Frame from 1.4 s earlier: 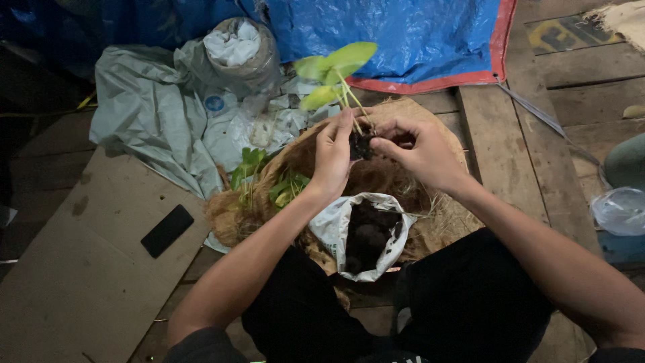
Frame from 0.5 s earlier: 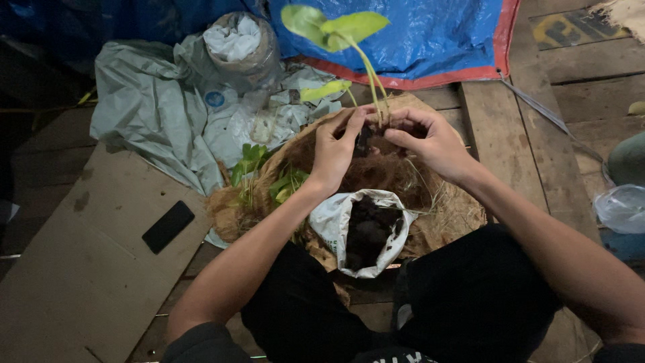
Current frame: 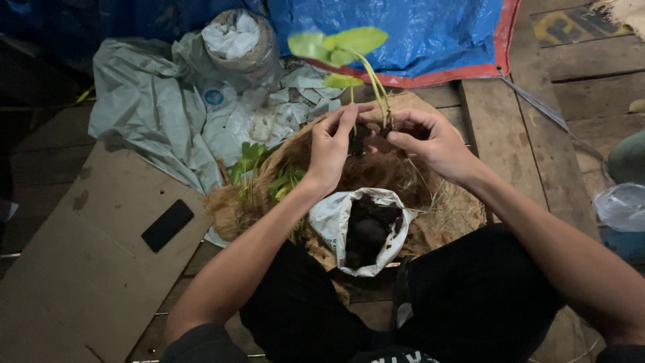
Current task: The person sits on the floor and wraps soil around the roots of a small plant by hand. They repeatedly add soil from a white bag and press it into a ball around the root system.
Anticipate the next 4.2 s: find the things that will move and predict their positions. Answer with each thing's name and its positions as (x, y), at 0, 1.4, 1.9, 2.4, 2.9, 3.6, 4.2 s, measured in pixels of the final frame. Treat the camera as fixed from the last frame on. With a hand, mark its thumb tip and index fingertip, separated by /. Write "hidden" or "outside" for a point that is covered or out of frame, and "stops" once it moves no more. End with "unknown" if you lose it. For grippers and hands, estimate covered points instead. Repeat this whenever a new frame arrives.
left hand: (352, 106)/(373, 105) (381, 126)/(381, 119) (367, 115)/(376, 113) (350, 102)/(364, 100) (361, 105)/(370, 100) (349, 104)/(370, 112) (351, 110)/(376, 116)
right hand: (391, 138)/(381, 126) (385, 143)/(383, 142) (388, 144)/(388, 144) (369, 154)/(368, 143) (369, 150)/(371, 136) (378, 143)/(381, 121) (375, 150)/(383, 131)

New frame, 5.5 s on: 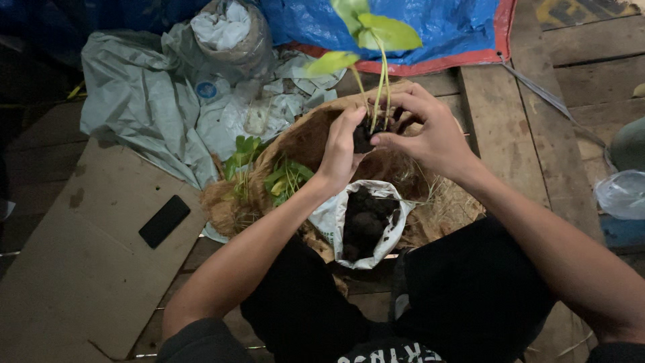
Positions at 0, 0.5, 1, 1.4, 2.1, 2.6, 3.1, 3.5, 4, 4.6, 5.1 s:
left hand: (360, 108)/(370, 122) (366, 109)/(381, 118) (360, 106)/(370, 116) (353, 99)/(360, 118) (369, 114)/(371, 126) (368, 116)/(379, 126) (346, 106)/(366, 114) (344, 106)/(356, 90) (351, 121)/(366, 86) (339, 107)/(369, 105) (338, 113)/(373, 115)
right hand: (373, 145)/(373, 103) (374, 150)/(373, 106) (372, 143)/(383, 115) (374, 142)/(384, 121) (374, 151)/(377, 128) (375, 154)/(387, 127) (368, 150)/(369, 108) (367, 153)/(359, 118) (368, 153)/(363, 120) (364, 161)/(361, 127) (364, 160)/(362, 129)

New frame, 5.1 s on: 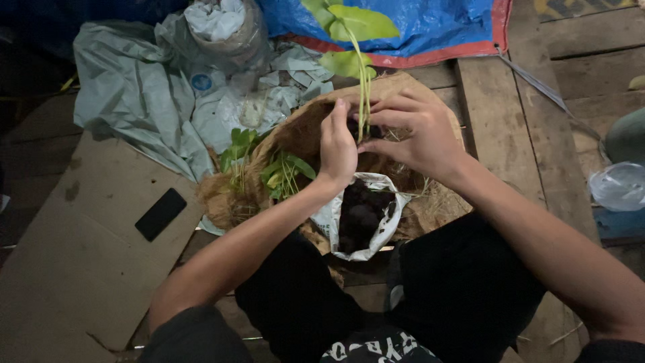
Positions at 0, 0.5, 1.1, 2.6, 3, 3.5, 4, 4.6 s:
green seedling with soil root ball: (363, 119) (366, 127) (367, 126) (351, 128) (346, 131) (343, 134) stops
left hand: (339, 102)/(374, 104) (343, 99)/(374, 86) (341, 99)/(380, 94) (371, 128)/(378, 106) (364, 132)/(368, 120) (360, 135)/(363, 125) stops
right hand: (364, 151)/(363, 119) (375, 152)/(366, 114) (373, 154)/(370, 118) (394, 145)/(383, 116) (380, 203)/(374, 191) (366, 244)/(361, 220) (367, 228)/(355, 205) (369, 242)/(363, 220)

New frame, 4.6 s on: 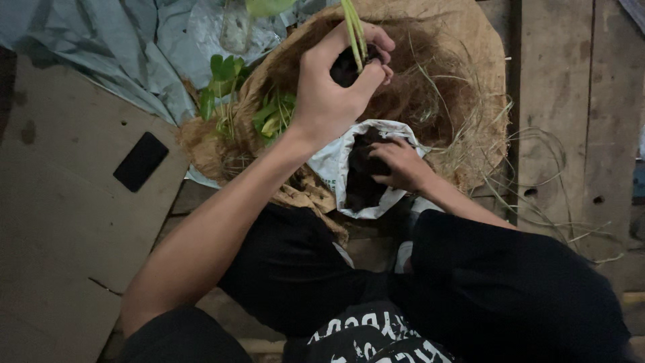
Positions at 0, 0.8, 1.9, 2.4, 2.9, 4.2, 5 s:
green seedling with soil root ball: (353, 63) (353, 66) (349, 58) (350, 57) (350, 54) (353, 19) (361, 30)
clump of dark soil: hidden hidden hidden (398, 134) (422, 112) (435, 46) (398, 60)
left hand: (379, 63)/(386, 45) (380, 65)/(387, 47) (375, 57)/(384, 42) (377, 58)/(384, 46) (378, 52)/(383, 42) outside/(387, 17) outside
right hand: (376, 178)/(371, 155) (369, 157)/(369, 124) (376, 160)/(372, 143) (383, 137)/(386, 130) (413, 113)/(402, 96) (442, 37)/(425, 4) (389, 89)/outside

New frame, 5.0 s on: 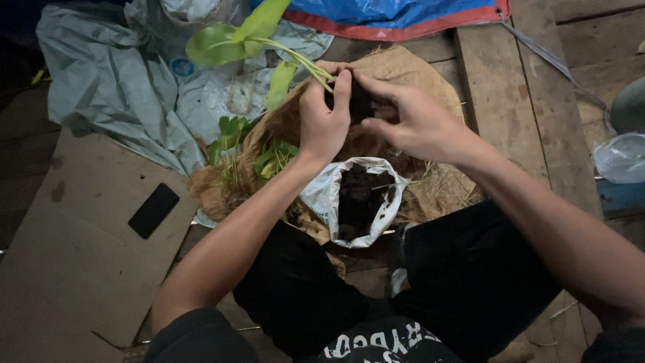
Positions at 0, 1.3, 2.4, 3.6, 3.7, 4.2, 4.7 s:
green seedling with soil root ball: (337, 89) (338, 97) (347, 103) (337, 100) (335, 104) (340, 109) (344, 114)
left hand: (346, 72)/(348, 73) (337, 80)/(358, 67) (336, 82)/(374, 84) (331, 72)/(355, 89) (324, 78)/(348, 88) (341, 90)/(364, 83) (341, 95)/(367, 78)
right hand: (359, 121)/(349, 68) (360, 138)/(351, 86) (357, 131)/(380, 94) (357, 153)/(345, 121) (358, 150)/(351, 110) stops

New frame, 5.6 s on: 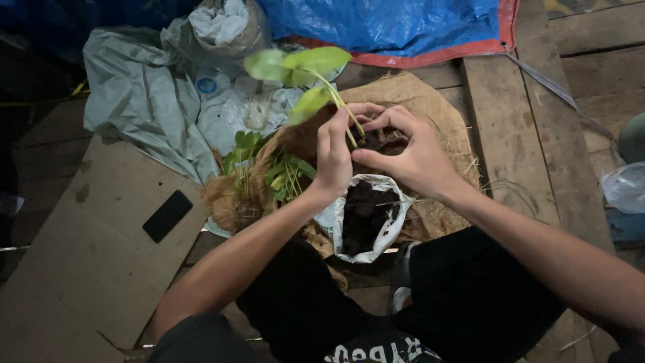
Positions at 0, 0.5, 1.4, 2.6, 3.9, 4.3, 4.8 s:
green seedling with soil root ball: (357, 135) (358, 136) (354, 142) (354, 134) (352, 125) (366, 111) (368, 112)
left hand: (341, 109)/(376, 110) (334, 104)/(373, 111) (345, 105)/(382, 107) (332, 107)/(368, 119) (340, 113)/(344, 97) (352, 114)/(345, 78) (369, 120)/(359, 87)
right hand: (359, 160)/(368, 133) (361, 163)/(364, 127) (366, 156)/(363, 126) (357, 163)/(362, 98) (355, 151)/(354, 107) (384, 121)/(371, 106) (385, 124)/(380, 97)

